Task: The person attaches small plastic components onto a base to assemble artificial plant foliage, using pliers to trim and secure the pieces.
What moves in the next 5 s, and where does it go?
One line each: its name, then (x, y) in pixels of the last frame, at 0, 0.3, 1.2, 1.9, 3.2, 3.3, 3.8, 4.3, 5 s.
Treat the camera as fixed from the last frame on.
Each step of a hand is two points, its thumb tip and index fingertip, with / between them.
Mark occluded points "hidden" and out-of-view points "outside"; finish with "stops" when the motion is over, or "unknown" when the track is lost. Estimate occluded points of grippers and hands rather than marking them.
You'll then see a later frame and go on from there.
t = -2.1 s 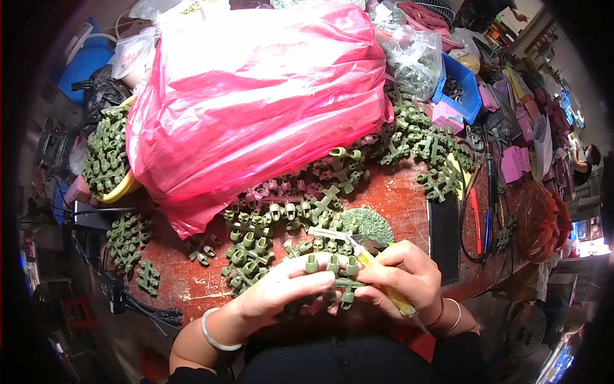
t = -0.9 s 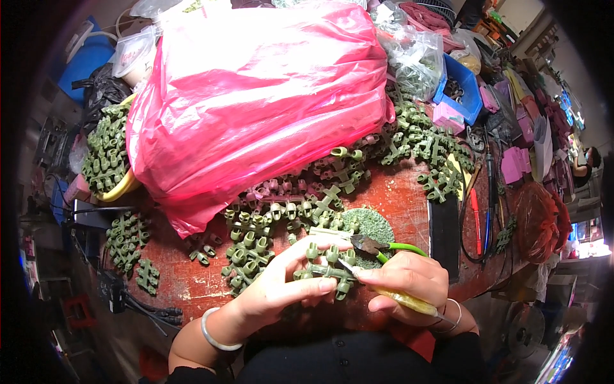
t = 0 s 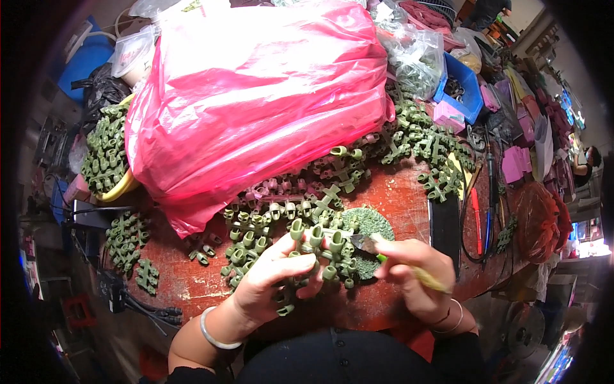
yellow-handled craft knife: (414, 271) (372, 282) (368, 285) (369, 281) (360, 286) (360, 286) (360, 286) (359, 284) (350, 286)
green plastic parts sprig: (317, 253) (314, 257) (305, 276) (293, 282) (297, 290) (297, 289) (296, 289) (301, 293) (302, 287)
left hand: (306, 258)/(328, 242) (308, 267)/(329, 252) (279, 251)/(311, 268) (298, 273)/(308, 271) (314, 258)/(306, 276) (314, 258)/(307, 274) (312, 252)/(309, 267) (328, 271)/(332, 275) (331, 279)/(329, 284)
right hand: (389, 274)/(381, 249) (355, 286)/(343, 255) (351, 291)/(344, 262) (358, 290)/(349, 270) (357, 292)/(346, 278) (357, 294)/(346, 280) (358, 294)/(346, 277) (357, 291)/(346, 275) (349, 304)/(339, 284)

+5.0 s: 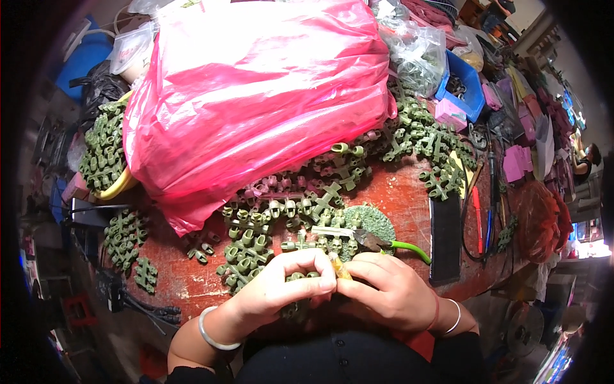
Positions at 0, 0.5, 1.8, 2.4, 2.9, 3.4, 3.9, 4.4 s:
yellow-handled craft knife: (349, 285) (374, 286) (402, 270) (408, 264) (397, 262) (407, 277) (389, 301) (383, 304)
green plastic parts sprig: (301, 286) (316, 283) (336, 258) (344, 262) (338, 255) (330, 247) (321, 242) (320, 242)
left hand: (331, 278)/(328, 283) (338, 297)/(344, 278) (329, 264)/(325, 265) (320, 257)/(332, 260) (330, 276)/(333, 271) (329, 266)/(326, 269) (319, 257)/(312, 263) (319, 256)/(310, 262)
right hand: (349, 303)/(339, 283) (358, 297)/(361, 279) (367, 276)/(368, 253) (375, 263)/(378, 248) (365, 273)/(374, 253) (378, 297)/(378, 256) (359, 317)/(356, 297) (354, 319)/(351, 300)

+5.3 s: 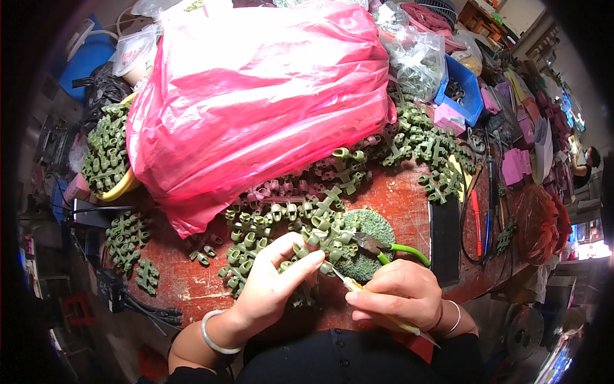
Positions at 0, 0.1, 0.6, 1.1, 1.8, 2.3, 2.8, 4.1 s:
yellow-handled craft knife: (380, 306) (378, 305) (379, 306) (380, 305) (377, 305) (382, 305) (382, 306) (393, 306)
left hand: (321, 257)/(312, 265) (320, 255)/(313, 265) (318, 253)/(312, 263) (319, 254)/(314, 263) (320, 254)/(313, 266) (324, 257)/(318, 263) (323, 254)/(319, 261) (322, 257)/(325, 258)
right hand: (354, 315)/(350, 298) (354, 313)/(348, 295) (352, 311)/(350, 292) (351, 311)/(350, 291) (349, 307)/(346, 286) (352, 306)/(348, 286) (351, 306)/(348, 288) (358, 306)/(355, 286)

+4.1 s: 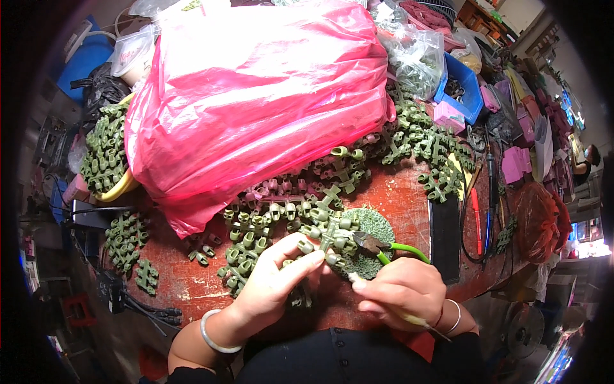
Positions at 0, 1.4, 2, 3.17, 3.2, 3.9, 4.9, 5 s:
yellow-handled craft knife: (393, 305) (368, 244) (387, 242) (378, 266) (380, 266) (382, 267) (402, 287) (403, 288)
green plastic parts sprig: (326, 240) (296, 292) (302, 290) (299, 292) (299, 292) (308, 300) (302, 295) (297, 296)
green plastic parts sprig: hidden (314, 245) (349, 262) (337, 266) (338, 266) (345, 293) (320, 274) (320, 276)
left hand: (321, 257)/(325, 257) (309, 250)/(319, 234) (334, 274)/(338, 254) (321, 269)/(328, 263) (321, 269)/(329, 263) (342, 300)/(355, 264) (330, 281)/(341, 241) (327, 272)/(345, 242)
right hand: (357, 305)/(355, 286) (357, 254)/(352, 222) (372, 251)/(365, 249) (357, 285)/(355, 271) (357, 285)/(356, 271) (364, 285)/(364, 274) (379, 303)/(377, 276) (384, 305)/(381, 278)

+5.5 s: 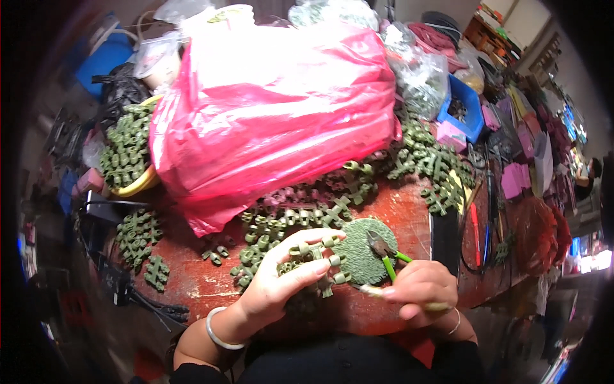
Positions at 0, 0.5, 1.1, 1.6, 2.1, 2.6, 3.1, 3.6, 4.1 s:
yellow-handled craft knife: (408, 300) (417, 270) (409, 271) (408, 276) (411, 282) (396, 281) (394, 289) (397, 281) (401, 279)
green plastic parts sprig: (302, 286) (125, 232) (141, 227) stops
green plastic parts sprig: (321, 264) (133, 229) (142, 224) stops
green plastic parts sprig: (216, 250) (216, 250) (216, 250) (224, 254) (322, 256) (325, 259) (330, 262) (330, 266) (328, 269)
left hand: (326, 264)/(339, 234) (130, 227)/(115, 210) (215, 251)/(198, 231) (229, 262)/(216, 254) (333, 268)/(333, 247) (332, 274)/(341, 246) (335, 275)/(344, 247) (336, 277)/(348, 251) (333, 283)/(347, 255)
right hand: (391, 318)/(384, 292) (414, 267)/(400, 259) (399, 270)/(390, 262) (394, 284)/(383, 268) (388, 291)/(387, 269) (370, 289)/(369, 276) (370, 293)/(367, 281) (373, 288)/(374, 274) (377, 293)/(379, 277)

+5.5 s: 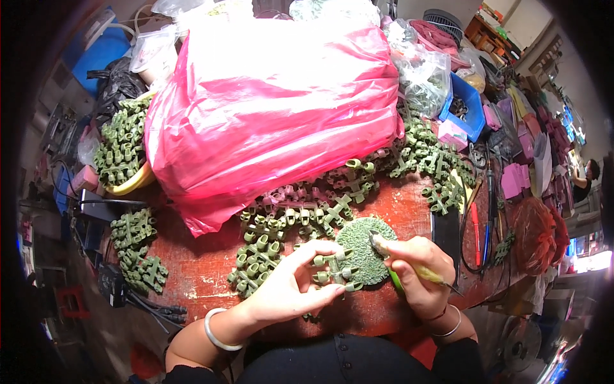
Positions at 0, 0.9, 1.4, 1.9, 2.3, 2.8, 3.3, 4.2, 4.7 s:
yellow-handled craft knife: (413, 266) (400, 285) (405, 278) (399, 289) (383, 309) (383, 308) (389, 305) stops
left hand: (337, 292)/(341, 252) (344, 285)/(348, 266) (333, 279)/(349, 260) (330, 279)/(347, 262) (334, 279)/(348, 264) (332, 276)/(346, 262) (333, 281)/(346, 266) (333, 284)/(345, 270) (334, 276)/(340, 270)
right hand: (387, 263)/(388, 243) (377, 294)/(373, 272) (377, 284)/(377, 261) (368, 298)/(368, 278) (358, 315)/(352, 298) (359, 312)/(354, 295) (361, 306)/(359, 285) (364, 310)/(366, 287) (362, 309)/(363, 287)

